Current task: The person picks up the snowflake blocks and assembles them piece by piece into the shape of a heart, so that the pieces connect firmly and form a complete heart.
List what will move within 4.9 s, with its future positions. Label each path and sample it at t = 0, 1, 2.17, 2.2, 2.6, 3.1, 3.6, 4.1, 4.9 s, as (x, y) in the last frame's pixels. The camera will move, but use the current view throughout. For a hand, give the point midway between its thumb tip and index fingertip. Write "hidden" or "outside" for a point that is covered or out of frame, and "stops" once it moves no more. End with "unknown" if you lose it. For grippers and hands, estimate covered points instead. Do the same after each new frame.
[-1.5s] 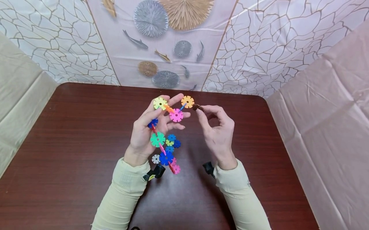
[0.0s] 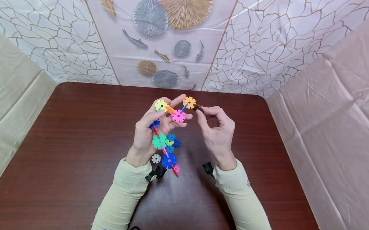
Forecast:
multicolored snowflake block chain: (165, 128) (167, 126) (164, 141) (164, 140) (165, 142) (163, 142) (163, 145) (166, 148) (165, 125)
dark blue snowflake block: (177, 144) (177, 144) (177, 144) (177, 144) (177, 144) (178, 136) (191, 113) (189, 116) (198, 111)
left hand: (172, 106) (174, 105) (172, 111) (172, 110) (174, 109) (175, 109) (175, 110) (179, 113) (165, 100)
right hand: (203, 111) (207, 108) (183, 132) (182, 135) (179, 144) (183, 135) (199, 110) (197, 113) (204, 109)

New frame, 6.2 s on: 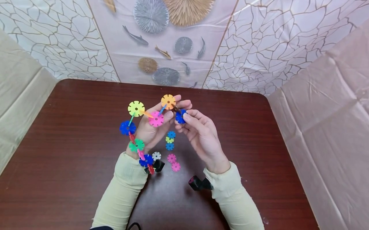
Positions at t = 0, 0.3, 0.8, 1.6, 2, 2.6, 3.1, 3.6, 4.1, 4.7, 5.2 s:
multicolored snowflake block chain: (148, 127) (146, 128) (144, 127) (142, 126) (144, 128) (148, 130) (150, 132) (153, 133) (151, 132) (144, 129) (144, 130)
dark blue snowflake block: (181, 117) (179, 119) (177, 116) (174, 112) (174, 112) (177, 112) (180, 113) (182, 114) (179, 111) (169, 104) (169, 104)
light blue snowflake block: (171, 135) (171, 135) (171, 136) (184, 120) (180, 124) (182, 122) (182, 122) (184, 121) (181, 119) (174, 113) (173, 112)
left hand: (180, 104) (181, 104) (177, 103) (173, 100) (174, 100) (179, 104) (181, 107) (184, 107) (183, 106) (174, 99) (173, 100)
right hand: (188, 116) (184, 114) (174, 130) (188, 121) (187, 125) (187, 125) (187, 124) (187, 122) (186, 123) (178, 133) (177, 134)

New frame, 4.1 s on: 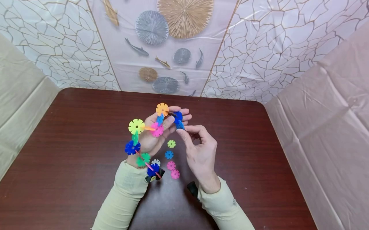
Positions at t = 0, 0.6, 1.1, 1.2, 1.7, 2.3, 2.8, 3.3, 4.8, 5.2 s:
multicolored snowflake block chain: (150, 138) (145, 135) (144, 136) (143, 135) (143, 135) (144, 137) (146, 137) (148, 139) (144, 134) (144, 133)
dark blue snowflake block: (178, 118) (169, 111) (168, 111) (167, 110) (167, 111) (168, 111) (171, 112) (172, 112) (159, 105) (156, 104)
light blue snowflake block: (180, 125) (172, 119) (172, 119) (171, 118) (171, 118) (173, 119) (174, 120) (174, 119) (168, 111) (166, 108)
yellow-green snowflake block: (171, 144) (171, 144) (173, 140) (171, 137) (178, 127) (179, 126) (179, 127) (179, 126) (173, 117) (171, 115)
left hand: (182, 113) (173, 107) stops
right hand: (185, 129) (177, 139) (176, 140) (176, 136) (184, 127) (184, 127) (184, 127) (184, 127) (176, 133) (173, 151)

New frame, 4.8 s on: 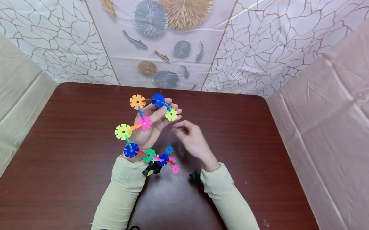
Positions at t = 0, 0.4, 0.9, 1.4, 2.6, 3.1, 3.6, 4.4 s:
multicolored snowflake block chain: (143, 130) (143, 130) (142, 131) (145, 133) (152, 136) (147, 134) (140, 131) (147, 137)
light blue snowflake block: (169, 149) (169, 148) (176, 123) (175, 121) (181, 120) (178, 121) (173, 126) (178, 126)
left hand: (173, 104) (172, 103) (170, 104) (171, 104) (180, 108) (176, 106) (176, 110) (180, 113)
right hand: (176, 129) (173, 147) (181, 125) (181, 123) (184, 122) (181, 123) (175, 130) (180, 129)

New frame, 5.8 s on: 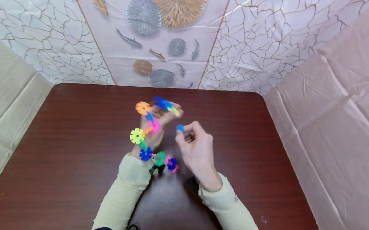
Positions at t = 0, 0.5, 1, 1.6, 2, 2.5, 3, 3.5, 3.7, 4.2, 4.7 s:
multicolored snowflake block chain: (152, 133) (146, 131) (149, 132) (149, 130) (149, 128) (145, 123) (142, 122) (137, 121) (137, 123) (139, 123) (141, 124)
dark blue snowflake block: (159, 102) (161, 101) (165, 103) (169, 103) (170, 99) (167, 96) (163, 96) (156, 94) (156, 95) (158, 96) (160, 96)
light blue snowflake block: (167, 105) (168, 107) (171, 109) (175, 110) (176, 107) (172, 104) (168, 103) (161, 101) (161, 102) (163, 103) (165, 104)
yellow-green snowflake block: (175, 111) (175, 114) (178, 117) (179, 119) (181, 115) (175, 113) (171, 112) (165, 110) (165, 111) (167, 111) (169, 112)
light blue snowflake block: (180, 128) (182, 122) (184, 124) (184, 125) (186, 122) (179, 122) (175, 121) (169, 119) (169, 119) (171, 120) (172, 121)
pink snowflake block: (169, 159) (169, 159) (169, 159) (169, 159) (169, 159) (169, 159) (169, 159) (171, 154) (169, 141) (174, 131) (174, 131)
left hand: (181, 110) (178, 108) (181, 110) (182, 112) (186, 111) (181, 110) (176, 108) (171, 105) (171, 105) (173, 105) (176, 107)
right hand: (182, 132) (184, 125) (184, 126) (184, 128) (187, 124) (184, 129) (172, 156) (174, 153) (174, 141) (179, 130) (180, 128)

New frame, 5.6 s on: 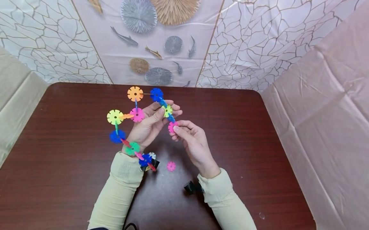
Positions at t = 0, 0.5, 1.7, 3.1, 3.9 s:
multicolored snowflake block chain: (138, 126) (142, 123) (143, 119) (134, 119) (139, 121)
dark blue snowflake block: (157, 95) (162, 95) (164, 90) (151, 88) (156, 90)
light blue snowflake block: (163, 103) (166, 104) (168, 99) (157, 96) (162, 98)
yellow-green snowflake block: (167, 111) (169, 113) (171, 108) (161, 104) (166, 106)
light blue snowflake block: (171, 119) (172, 121) (175, 117) (167, 113) (172, 115)
pink snowflake block: (174, 128) (172, 130) (175, 127) (168, 122) (174, 123)
pink snowflake block: (171, 166) (171, 166) (171, 166) (173, 135) (179, 132)
left hand: (172, 105) (174, 107) (182, 118) (175, 111) (179, 113)
right hand: (178, 126) (178, 128) (181, 126) (178, 137) (183, 135)

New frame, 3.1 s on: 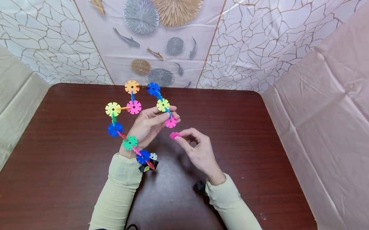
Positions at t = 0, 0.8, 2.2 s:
multicolored snowflake block chain: (136, 119) (141, 121) (145, 121)
dark blue snowflake block: (153, 89) (158, 90) (161, 90)
light blue snowflake block: (159, 96) (164, 98) (167, 97)
yellow-green snowflake block: (163, 105) (168, 107) (172, 105)
light blue snowflake block: (168, 113) (173, 115) (177, 113)
pink snowflake block: (171, 122) (176, 123) (180, 121)
pink snowflake block: (175, 135) (181, 132) (186, 129)
right hand: (179, 138) (184, 136) (188, 130)

